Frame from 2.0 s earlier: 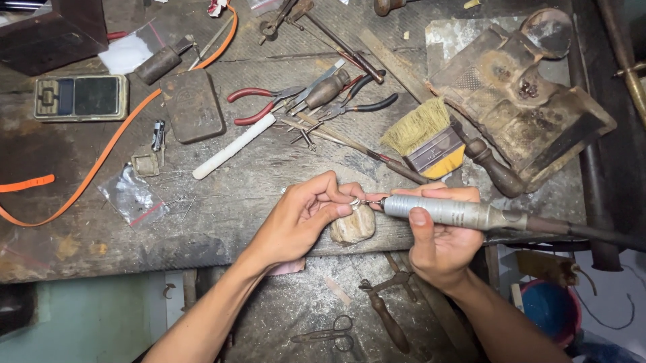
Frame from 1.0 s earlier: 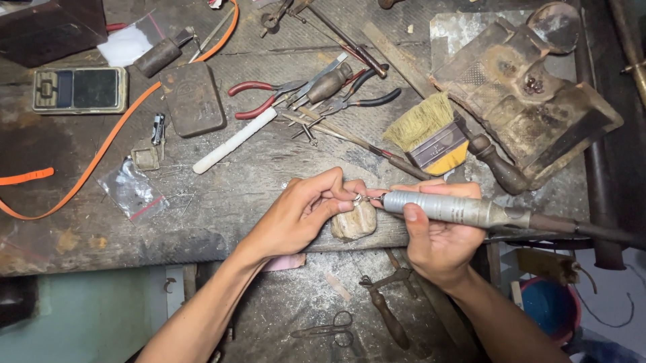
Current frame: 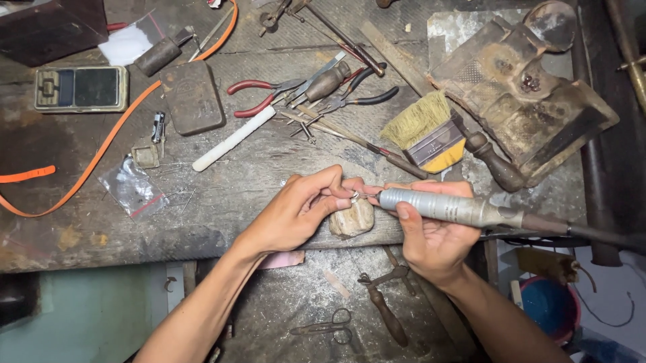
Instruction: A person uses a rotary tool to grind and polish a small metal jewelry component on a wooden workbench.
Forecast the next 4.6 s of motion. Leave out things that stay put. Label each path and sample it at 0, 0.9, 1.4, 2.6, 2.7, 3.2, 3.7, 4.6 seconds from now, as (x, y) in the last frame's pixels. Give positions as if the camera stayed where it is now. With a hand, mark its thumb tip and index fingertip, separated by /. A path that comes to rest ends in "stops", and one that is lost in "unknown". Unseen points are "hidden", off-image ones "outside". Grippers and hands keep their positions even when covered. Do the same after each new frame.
silver rotary tool handpiece: (447, 209) (445, 210) (450, 211) (440, 217) (441, 217) (470, 213) (457, 213) (441, 216)
right hand: (397, 203)/(412, 186) (393, 205)/(412, 187) (407, 206)/(424, 190) (385, 210)/(403, 193) (390, 209)/(407, 194) (419, 202)/(435, 185) (422, 206)/(436, 184) (401, 210)/(417, 195)

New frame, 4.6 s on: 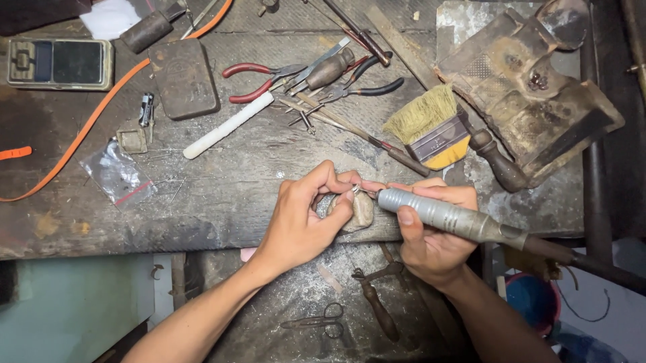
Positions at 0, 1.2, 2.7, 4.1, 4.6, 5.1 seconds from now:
right hand: (403, 209)/(421, 194) (384, 204)/(397, 186) (393, 200)/(406, 189) (393, 201)/(408, 188) (384, 204)/(401, 188) (380, 205)/(396, 189)

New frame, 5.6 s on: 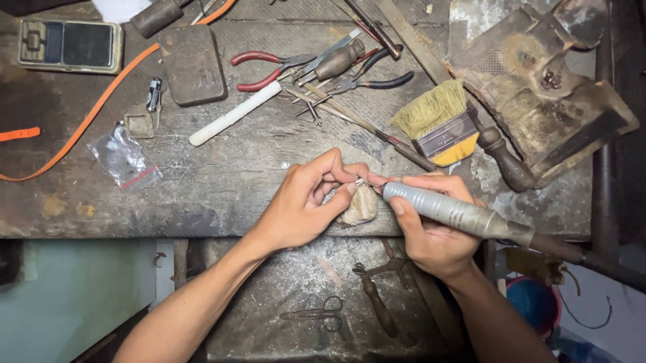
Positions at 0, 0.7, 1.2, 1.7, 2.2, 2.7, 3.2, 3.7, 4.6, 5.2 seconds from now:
silver rotary tool handpiece: (451, 213) (444, 219) (475, 215) (470, 207) (467, 203) (466, 201) (466, 199) (466, 199) (466, 200) (471, 203)
small silver ring: (359, 183) (360, 181) (361, 182) (359, 183) (356, 181) (355, 180) (353, 181) (355, 183) (358, 182) (323, 174)
left hand: (354, 189)/(354, 190) (352, 191)/(350, 191) (349, 185)/(353, 183) (352, 188)/(351, 177) (357, 191)/(364, 178) (361, 194)/(355, 160) (364, 195)/(352, 158) (360, 189)/(357, 178) (356, 188)/(362, 166) (326, 186)/(324, 161)
right hand: (395, 197)/(408, 186) (386, 201)/(403, 187) (431, 194)/(447, 180) (426, 187)/(443, 170) (427, 184)/(443, 167) stops

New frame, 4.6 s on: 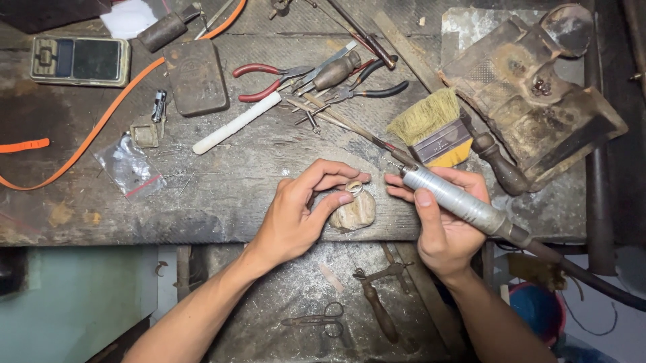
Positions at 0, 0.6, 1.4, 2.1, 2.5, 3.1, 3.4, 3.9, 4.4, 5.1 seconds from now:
silver rotary tool handpiece: (459, 204) (463, 206) (461, 206) (448, 216) (441, 221) (451, 216) (458, 209) (458, 203) (460, 203) (474, 190)
small silver ring: (354, 188) (320, 181) (310, 181) (310, 181) (310, 181) (310, 181) (314, 183) (362, 188) (357, 186) (356, 187)
white stick: (237, 122) (237, 122) (237, 122) (315, 159) (351, 184) (241, 139) (227, 134) stops
left hand: (353, 193)/(358, 173) (324, 192)/(322, 169) (336, 286)/(352, 272) (307, 166)/(308, 141) (347, 188)/(354, 168) (251, 155)/(249, 131) (316, 189)/(326, 169) (357, 195)/(360, 188) (360, 202)/(363, 185) (361, 202)/(363, 185)
right hand: (421, 187)/(435, 168) (421, 187)/(434, 168) (420, 193)/(436, 176) (395, 203)/(412, 183) (395, 211)/(408, 189) (403, 200)/(416, 183) (411, 192)/(427, 178) (425, 194)/(436, 179) (428, 195)/(440, 176) (452, 182)/(455, 166)

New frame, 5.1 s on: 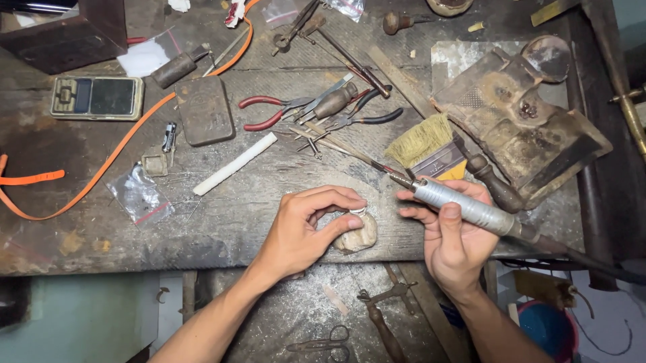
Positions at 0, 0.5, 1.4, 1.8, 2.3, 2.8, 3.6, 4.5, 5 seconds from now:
silver rotary tool handpiece: (470, 210) (477, 212) (478, 211) (479, 213) (453, 218) (454, 223) (446, 229) stops
left hand: (362, 224)/(364, 207) (354, 215)/(362, 209) (349, 213)/(361, 208) (350, 214)/(361, 207) (351, 217)/(350, 215) stops
right hand: (449, 203)/(450, 187) (453, 200)/(460, 186) (459, 203)/(474, 181) (462, 207)/(465, 190) (417, 217)/(431, 195) (424, 219)/(436, 202) (416, 225)/(427, 208) (411, 221)/(426, 211) (409, 221)/(425, 211)

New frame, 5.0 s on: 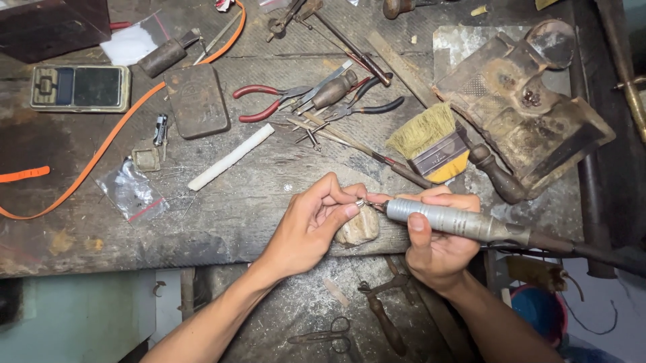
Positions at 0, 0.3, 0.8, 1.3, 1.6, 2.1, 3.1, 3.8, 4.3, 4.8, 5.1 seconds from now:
right hand: (413, 215)/(428, 204) (406, 211)/(427, 201) (403, 210)/(422, 200) (401, 208)/(422, 198) (402, 211)/(426, 199) (401, 210)/(422, 200) (394, 210)/(415, 202) (398, 211)/(421, 202) (395, 218)/(415, 203) (396, 215)/(412, 202) (411, 213)/(427, 199)

